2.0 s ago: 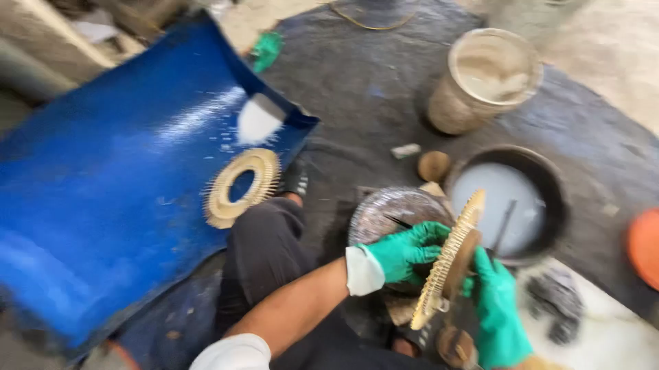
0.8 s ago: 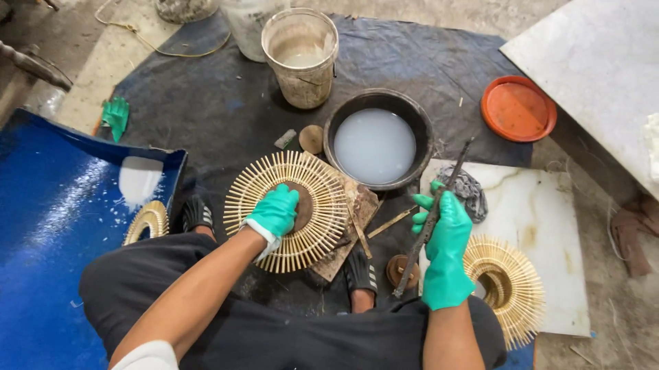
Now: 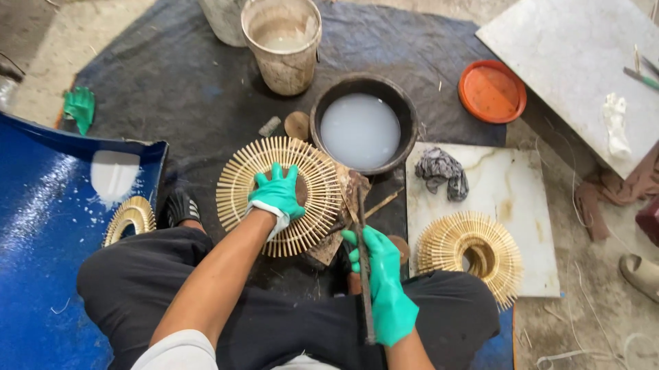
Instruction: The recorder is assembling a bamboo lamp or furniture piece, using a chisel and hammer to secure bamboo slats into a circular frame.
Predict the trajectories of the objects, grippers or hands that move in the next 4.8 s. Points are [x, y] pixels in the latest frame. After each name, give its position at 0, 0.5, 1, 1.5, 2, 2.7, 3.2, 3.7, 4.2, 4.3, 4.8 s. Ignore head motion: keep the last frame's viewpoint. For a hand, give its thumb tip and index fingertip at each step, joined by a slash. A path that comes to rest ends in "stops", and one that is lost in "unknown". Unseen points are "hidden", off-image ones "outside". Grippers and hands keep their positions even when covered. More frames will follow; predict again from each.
left hand: [302, 214]/[296, 170] [299, 215]/[303, 168] [298, 217]/[307, 173] [295, 215]/[308, 176] [302, 213]/[310, 180] [306, 211]/[307, 172] [302, 213]/[311, 174] [307, 210]/[309, 171] [302, 211]/[312, 172] [306, 211]/[314, 173] [308, 209]/[308, 165]

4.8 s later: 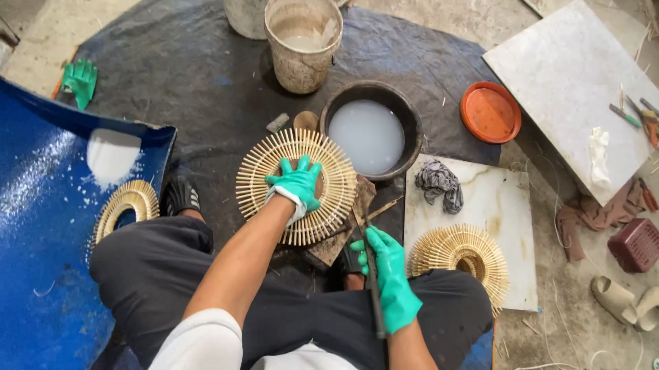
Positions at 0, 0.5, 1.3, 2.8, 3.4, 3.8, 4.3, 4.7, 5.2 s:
left hand: [318, 208]/[320, 164] [320, 205]/[325, 172] [325, 204]/[322, 165] [323, 208]/[326, 174] [325, 208]/[328, 177] [324, 213]/[327, 170] [325, 212]/[329, 173] [327, 210]/[327, 171] [321, 218]/[325, 169]

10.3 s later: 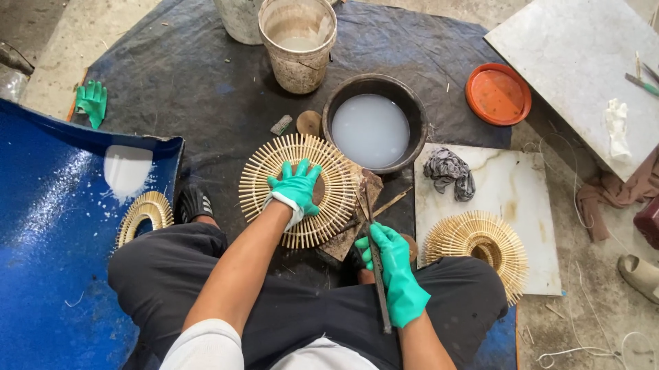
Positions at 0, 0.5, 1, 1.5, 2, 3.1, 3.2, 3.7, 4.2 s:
spoked bamboo ring: [299, 191] [301, 190] [297, 189] [297, 185] [304, 184] [322, 178] [319, 174] [313, 184] [301, 177]
long dark metal blade: [376, 259] [368, 262] [374, 255] [380, 251] [375, 264] [378, 223] [368, 234] [338, 251] [368, 216]
left hand: [315, 215]/[318, 166] [321, 210]/[313, 162] [315, 212]/[315, 162] [309, 214]/[319, 164] [314, 210]/[320, 160] [277, 185]/[274, 178] [273, 186]/[270, 179] [269, 196]/[268, 192] [252, 202]/[252, 194]
right hand: [373, 227]/[366, 228] [370, 232]/[364, 235] [372, 225]/[366, 224] [375, 222]/[371, 218] [374, 230]/[365, 232] [378, 207]/[375, 201] [363, 207]/[358, 202] [333, 226]/[331, 215] [359, 203]/[355, 183]

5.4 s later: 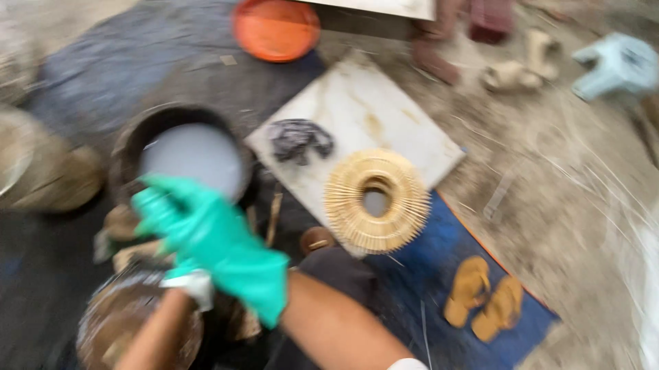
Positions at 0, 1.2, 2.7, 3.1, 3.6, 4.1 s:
spoked bamboo ring: hidden outside [139, 337] [145, 324] [135, 319] [139, 324]
long dark metal blade: hidden [197, 217] [200, 287] [204, 257] [202, 253] [191, 244]
left hand: [243, 221]/[233, 210] outside [107, 339]/[76, 334] [83, 341]/[86, 337] [80, 333]/[54, 330] [107, 336]/[75, 329]
right hand: [157, 236]/[146, 180] [200, 225]/[202, 220] [187, 305]/[189, 285] [190, 274]/[197, 257] [181, 264]/[187, 249] [185, 260]/[192, 248]

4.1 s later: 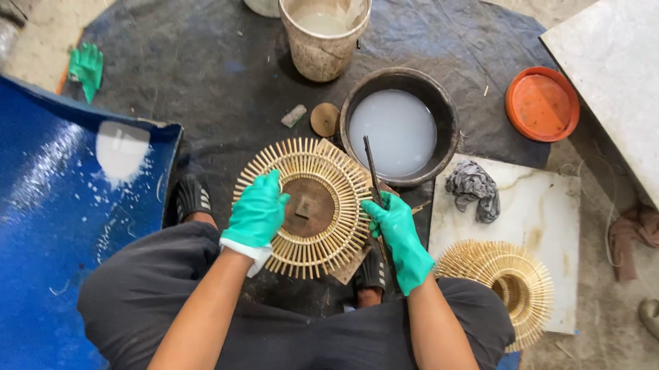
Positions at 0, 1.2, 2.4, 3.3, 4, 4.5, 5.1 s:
spoked bamboo ring: [304, 209] [306, 204] [310, 207] [312, 215] stops
long dark metal blade: [375, 195] [378, 191] [384, 317] [379, 319] [381, 321] [384, 321] [370, 310]
brown wooden hub disc: [306, 208] [308, 200] [314, 206] [315, 212] [317, 211] [316, 211] [318, 217]
left hand: [285, 197]/[274, 174] [319, 227]/[330, 186] [325, 234]/[323, 193] [318, 234]/[328, 198] [315, 237]/[326, 200] [316, 241]/[332, 209] [329, 243]/[319, 196]
right hand: [365, 202]/[368, 197] [369, 205]/[372, 205] [383, 281]/[377, 268] [388, 282]/[384, 267] [390, 287]/[382, 275] [391, 283]/[384, 269] [370, 273]/[363, 260]

